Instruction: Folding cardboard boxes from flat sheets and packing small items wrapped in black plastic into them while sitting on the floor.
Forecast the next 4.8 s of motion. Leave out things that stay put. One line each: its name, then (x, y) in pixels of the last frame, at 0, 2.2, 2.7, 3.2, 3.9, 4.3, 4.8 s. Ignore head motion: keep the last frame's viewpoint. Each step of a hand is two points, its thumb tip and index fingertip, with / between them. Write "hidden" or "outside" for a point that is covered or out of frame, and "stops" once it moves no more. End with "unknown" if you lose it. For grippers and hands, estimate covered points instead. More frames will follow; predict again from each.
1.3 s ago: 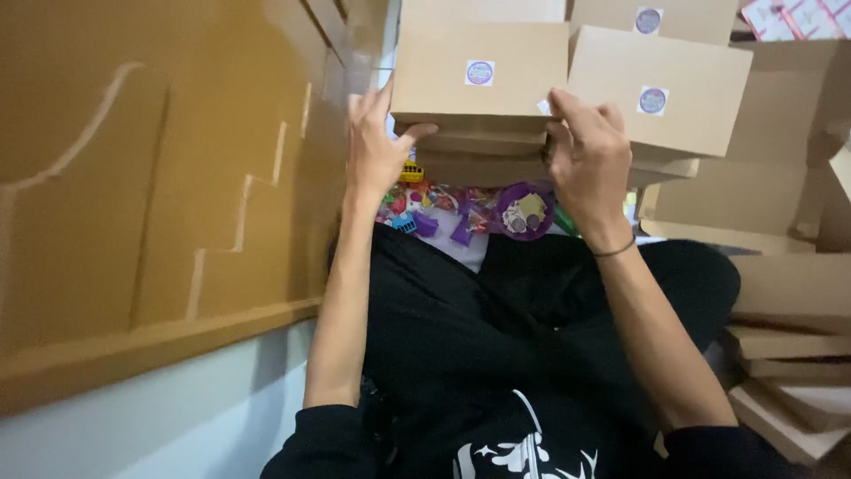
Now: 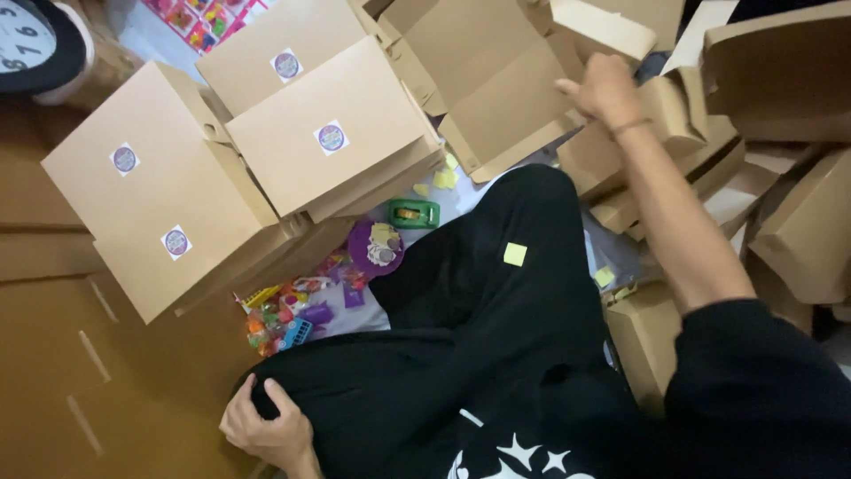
die-cut brown cardboard box sheet: (481, 77) hidden (527, 54) (591, 21) (584, 2) (524, 2) (364, 155)
die-cut brown cardboard box sheet: hidden hidden hidden (484, 80) (539, 108) (420, 161) (420, 161)
left hand: (269, 388)/(254, 382) (269, 366)/(258, 361) (271, 371)/(260, 363) (275, 372)/(263, 365) (514, 11)/outside outside (343, 245)/(315, 237)

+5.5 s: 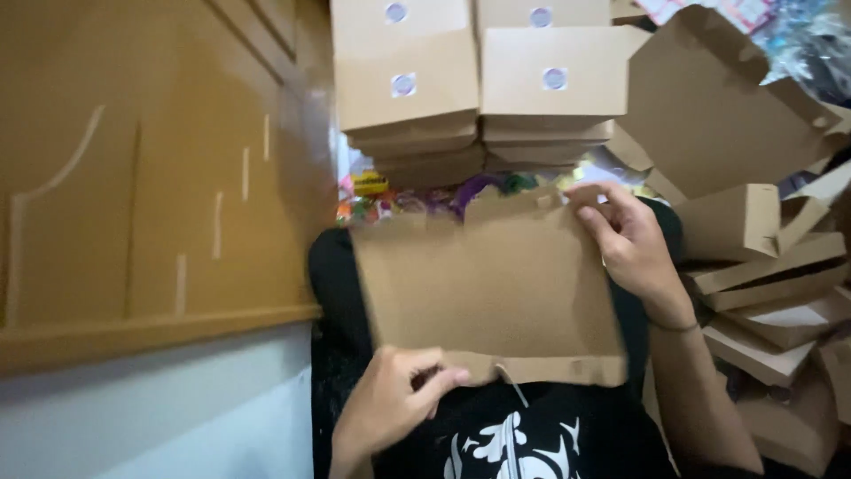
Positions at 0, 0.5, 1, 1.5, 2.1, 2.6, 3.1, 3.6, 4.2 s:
die-cut brown cardboard box sheet: (485, 293) (480, 313) (476, 324) (473, 331) (477, 329) (473, 334) (475, 334) (451, 313) (461, 304)
left hand: (460, 373)/(441, 399) (504, 235)/(505, 216) (501, 238)/(498, 236) (497, 240)/(493, 236) (508, 252)/(505, 244) (500, 261)/(497, 252) (500, 265)/(499, 253) (445, 219)/(445, 209) (437, 215)/(450, 197)
right hand: (584, 215)/(568, 197) (553, 227)/(530, 228) (524, 256)/(530, 240) (518, 245)/(552, 216) (515, 248)/(554, 220) (513, 260)/(554, 222) (512, 263)/(562, 222) (538, 282)/(559, 236) (559, 260)/(544, 250)

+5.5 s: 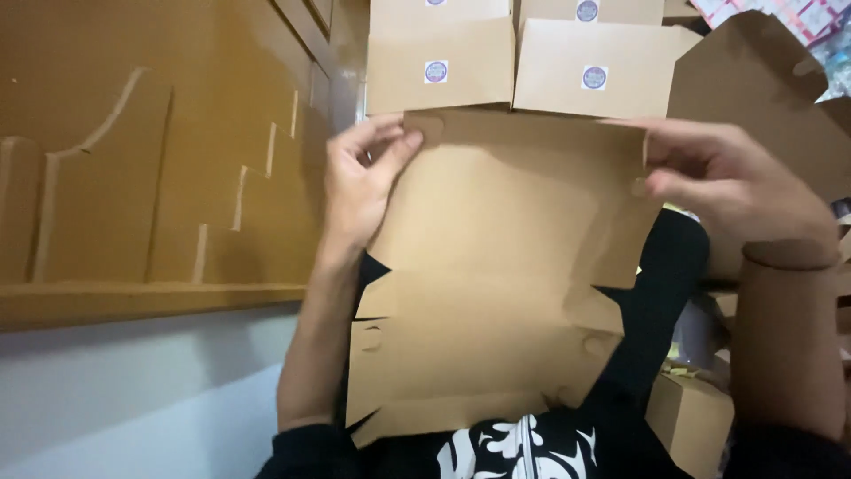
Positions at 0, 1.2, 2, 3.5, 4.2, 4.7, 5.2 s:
die-cut brown cardboard box sheet: (492, 273) (502, 297) (476, 298) (494, 282) stops
left hand: (419, 142)/(413, 118) (434, 191)/(441, 149) (448, 215)/(459, 198) (567, 233)/(541, 217) (550, 228)/(539, 229) (547, 239)/(540, 237) (548, 241)/(538, 241)
right hand: (642, 194)/(602, 130) (604, 212)/(595, 166) (502, 220)/(494, 223) (564, 228)/(570, 220) (558, 227)/(551, 222) (547, 232)/(546, 227) (547, 235)/(548, 233)

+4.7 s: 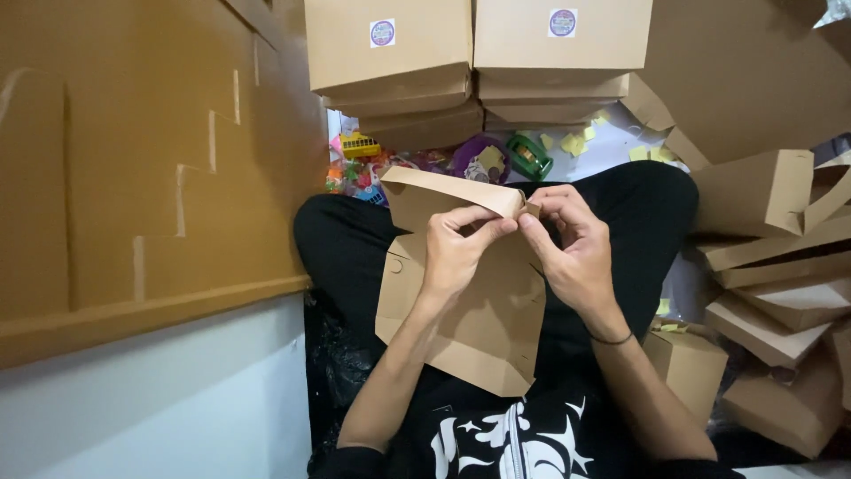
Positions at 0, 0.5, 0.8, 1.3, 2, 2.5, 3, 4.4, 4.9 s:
left hand: (521, 224)/(514, 223) (521, 227)/(511, 228) (524, 233)/(510, 225) (521, 236)/(512, 223) (509, 229)/(508, 225) (510, 224)/(514, 225) (513, 220)/(514, 224) (502, 210)/(512, 216) (518, 204)/(514, 202)
right hand: (520, 218)/(519, 212) (520, 222)/(520, 220) (517, 224)/(518, 216) (526, 214)/(522, 216) (525, 216)/(518, 219) (524, 212)/(517, 216) (520, 220)/(521, 214) (518, 220)/(522, 213) (530, 207)/(531, 195)

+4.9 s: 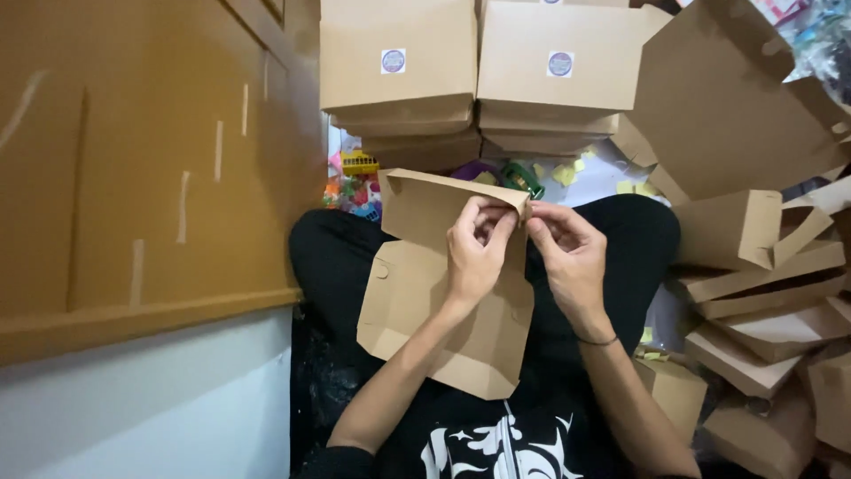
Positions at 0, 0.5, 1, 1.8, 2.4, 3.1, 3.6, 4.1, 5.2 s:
die-cut brown cardboard box sheet: (449, 279) (449, 271) (453, 271) (455, 280) (494, 277) (484, 286) (499, 284) (506, 283) (515, 280)
left hand: (516, 217)/(513, 215) (521, 218)/(520, 217) (525, 216)/(519, 211) (528, 211)/(523, 228) (432, 232)/(394, 191) (431, 225)/(433, 207) (444, 229)/(440, 221) (448, 229)/(446, 226) (456, 235)/(455, 235)
right hand: (527, 220)/(528, 209) (530, 217)/(524, 213) (520, 225)/(539, 194) (520, 236)/(531, 188) (584, 192)/(568, 175) (453, 240)/(459, 220) (453, 227)/(459, 226) (457, 231)/(457, 230) (465, 240)/(462, 241)

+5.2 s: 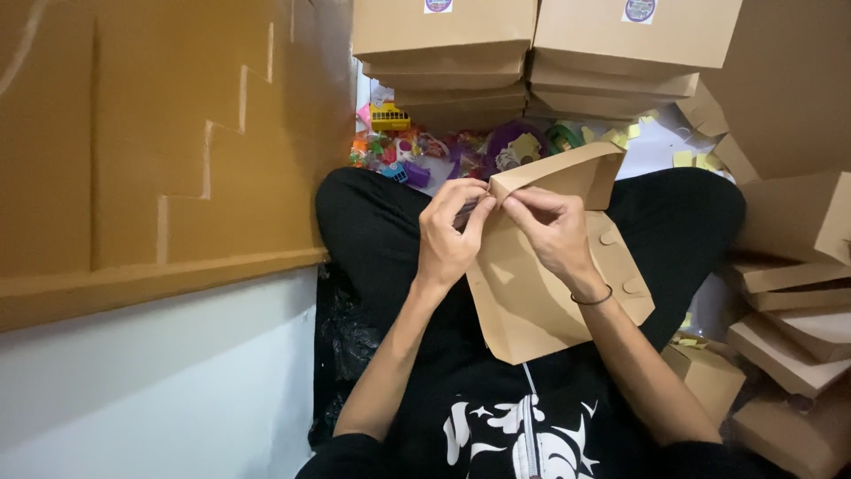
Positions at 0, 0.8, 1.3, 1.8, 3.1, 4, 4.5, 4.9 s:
die-cut brown cardboard box sheet: (556, 250) (573, 240) (574, 232) (566, 229) (573, 252) (586, 257) (544, 235) (553, 236)
left hand: (495, 198)/(493, 198) (499, 210)/(494, 204) (496, 210)/(491, 202) (499, 215)/(495, 212) (491, 193)/(480, 149) (486, 200)/(480, 144) (445, 188)/(426, 130) (457, 162)/(472, 126)
right hand: (502, 204)/(499, 205) (505, 208)/(505, 204) (504, 214)/(503, 211) (502, 222)/(499, 209) (498, 202)/(488, 196) (497, 195)/(491, 192) (618, 188)/(727, 104) (651, 162)/(637, 117)

